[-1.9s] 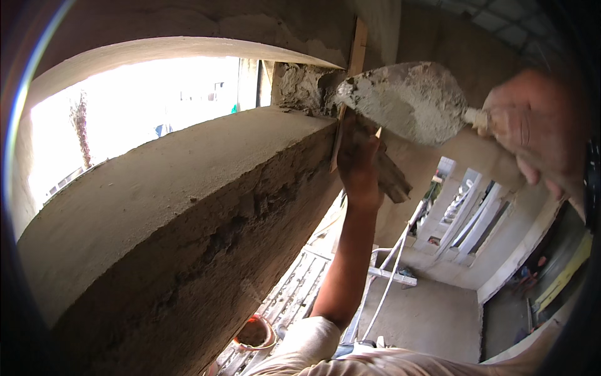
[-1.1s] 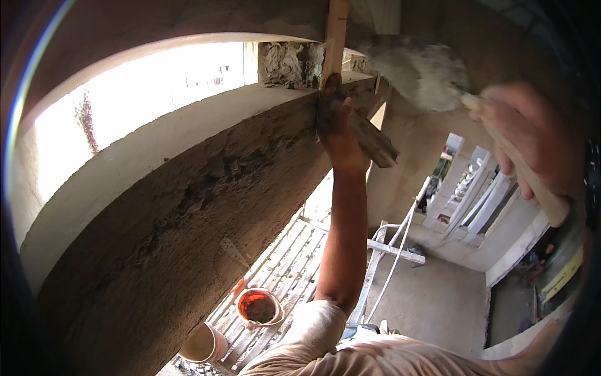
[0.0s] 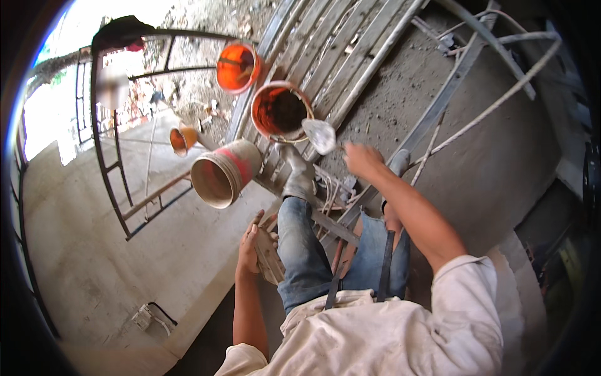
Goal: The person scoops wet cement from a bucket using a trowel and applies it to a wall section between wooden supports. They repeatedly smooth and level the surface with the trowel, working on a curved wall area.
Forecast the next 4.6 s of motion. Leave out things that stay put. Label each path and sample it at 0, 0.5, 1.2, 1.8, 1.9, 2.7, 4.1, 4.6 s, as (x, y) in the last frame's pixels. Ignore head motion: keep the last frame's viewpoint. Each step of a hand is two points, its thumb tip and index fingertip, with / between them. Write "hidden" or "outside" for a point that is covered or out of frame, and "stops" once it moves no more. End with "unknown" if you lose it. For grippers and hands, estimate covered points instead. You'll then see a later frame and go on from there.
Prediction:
steel trowel with wooden handle: (322, 137) (292, 105) (289, 118) hidden hidden hidden hidden hidden
small wooden plastering float: (269, 256) (255, 237) (274, 238) (412, 281) outside hidden hidden hidden
left hand: (256, 225)/(264, 212) (247, 213)/(269, 208) (266, 215)/(285, 207) unknown
right hand: (352, 157)/(352, 153) (294, 119)/(299, 121) (298, 141)/(304, 130) unknown

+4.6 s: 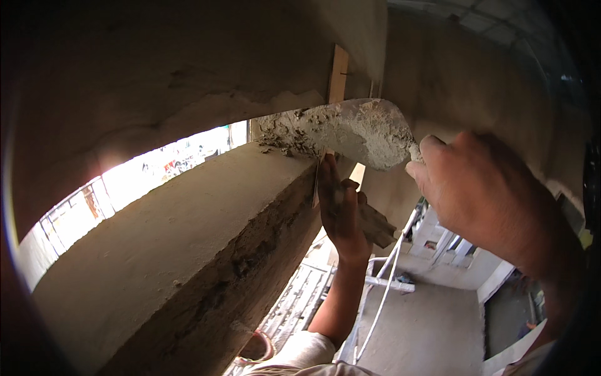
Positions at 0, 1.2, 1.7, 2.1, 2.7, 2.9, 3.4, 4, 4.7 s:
steel trowel with wooden handle: (362, 134) (398, 163) (380, 141) (387, 135) (315, 137) (302, 135) (429, 173) (397, 294) (375, 169)
small wooden plastering float: (374, 224) (372, 225) (367, 225) (365, 228) (363, 238) (363, 242) hidden hidden hidden
left hand: (350, 193)/(331, 163) (358, 191)/(329, 162) (353, 194)/(331, 168) (346, 192)/(345, 173) (382, 191)/(362, 155) (356, 193)/(334, 161) (366, 277)/(368, 250) (278, 348)/(272, 341) (351, 224)/(329, 200)
right hand: (428, 179)/(452, 181) (457, 215)/(467, 219) (432, 165)/(457, 161) (450, 182)/(471, 170) (382, 193)/(384, 170) (363, 191)/(371, 177) (465, 220)/(471, 212) (397, 307)/(396, 303) (392, 223)/(377, 253)

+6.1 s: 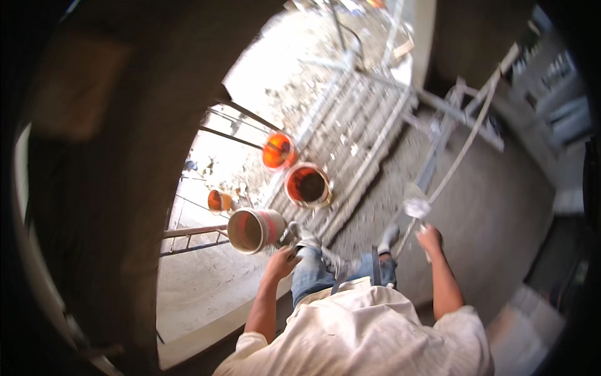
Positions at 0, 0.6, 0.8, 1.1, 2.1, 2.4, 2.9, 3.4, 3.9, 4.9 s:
steel trowel with wooden handle: (417, 205) (314, 182) (311, 182) (308, 183) (310, 190) (312, 185) (283, 238) (267, 249) (285, 201) (312, 182)
small wooden plastering float: (288, 239) hidden hidden hidden hidden hidden hidden hidden (234, 322) hidden
left hand: (301, 259)/(295, 256) (294, 218)/(289, 207) (300, 209)/(295, 197) (305, 207)/(298, 197) (302, 212)/(296, 200) (302, 227)/(299, 217) (278, 279)/(278, 271) (268, 303)/(265, 298) (245, 304)/(244, 298) (300, 211)/(294, 196)
right hand: (415, 233)/(423, 230) (326, 185)/(328, 186) (319, 190)/(323, 190) (314, 194)/(318, 196) (320, 204)/(323, 200) (325, 201)/(328, 196) (312, 254)/(308, 249) (302, 259)/(298, 258) (306, 222)/(309, 216) (319, 187)/(324, 187)

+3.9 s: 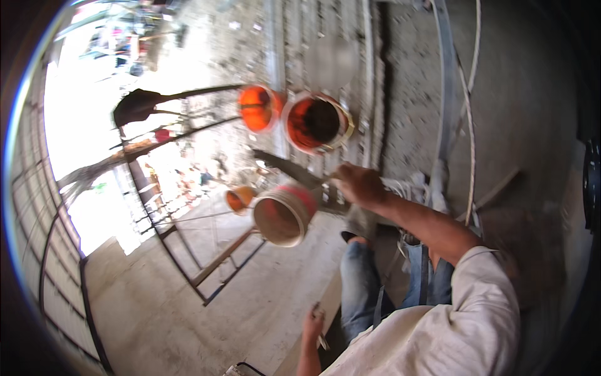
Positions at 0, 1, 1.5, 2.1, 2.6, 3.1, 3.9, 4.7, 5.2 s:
steel trowel with wooden handle: (296, 172) (321, 124) (311, 133) (327, 296) hidden hidden hidden hidden outside
left hand: (323, 312)/(319, 305) (328, 167)/(311, 153) (327, 179)/(313, 165) (354, 301)/(349, 299) outside unknown
right hand: (341, 183)/(341, 172) (332, 126)/(338, 122) (332, 139)/(335, 134) (396, 301)/(387, 301) unknown

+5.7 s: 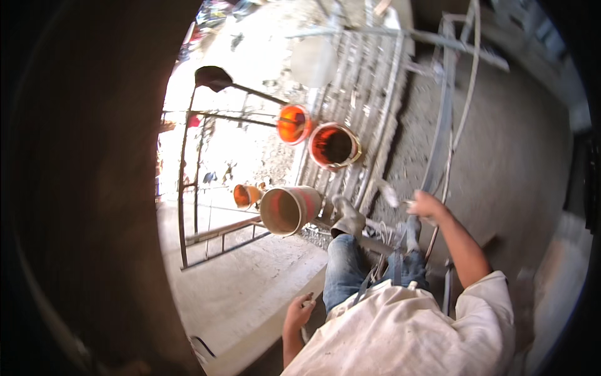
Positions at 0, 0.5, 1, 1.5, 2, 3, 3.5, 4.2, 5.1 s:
steel trowel with wooden handle: (389, 195) (344, 152) (340, 155) (331, 152) (302, 252) (122, 361) outside (103, 369) outside
left hand: (314, 303)/(313, 296) (326, 196)/(321, 186) (334, 183)/(329, 171) (331, 190)/(327, 179) (349, 263)/(355, 246) (148, 361)/(111, 352) stops
right hand: (408, 211)/(416, 202) (357, 158)/(360, 157) (346, 158)/(351, 160) (346, 165)/(345, 166) (359, 264)/(340, 243) outside/(147, 356) outside unknown

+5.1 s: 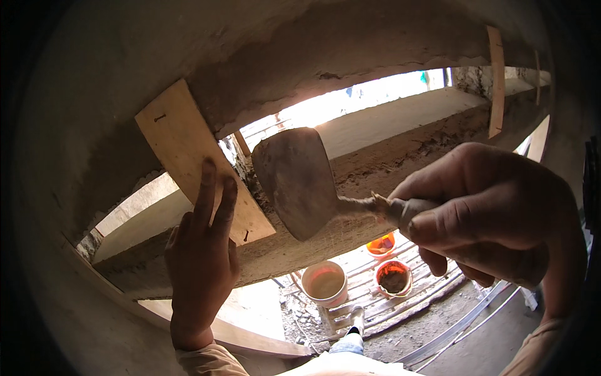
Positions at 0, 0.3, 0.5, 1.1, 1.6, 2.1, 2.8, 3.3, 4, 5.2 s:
steel trowel with wooden handle: (302, 186) (280, 182) (269, 194) (322, 196) (258, 207) (298, 210) (265, 226) (415, 343) (410, 300) (395, 283)
left hand: (220, 238)/(229, 181) (223, 236)/(232, 181) (224, 236)/(232, 180) (215, 238)/(231, 181) (222, 239)/(231, 191) (225, 239)/(232, 183) (218, 244)/(221, 199) (331, 337)/(334, 335) (356, 313)/(361, 306) (367, 290)/(369, 289)
right hand: (413, 247)/(417, 251) (385, 223)/(400, 232) (371, 246)/(386, 243) (429, 274)/(413, 244) (343, 293)/(343, 246) (389, 286)/(382, 247) (372, 303)/(373, 278) (415, 354)/(420, 350) (413, 320)/(415, 318) (394, 294)/(399, 293)

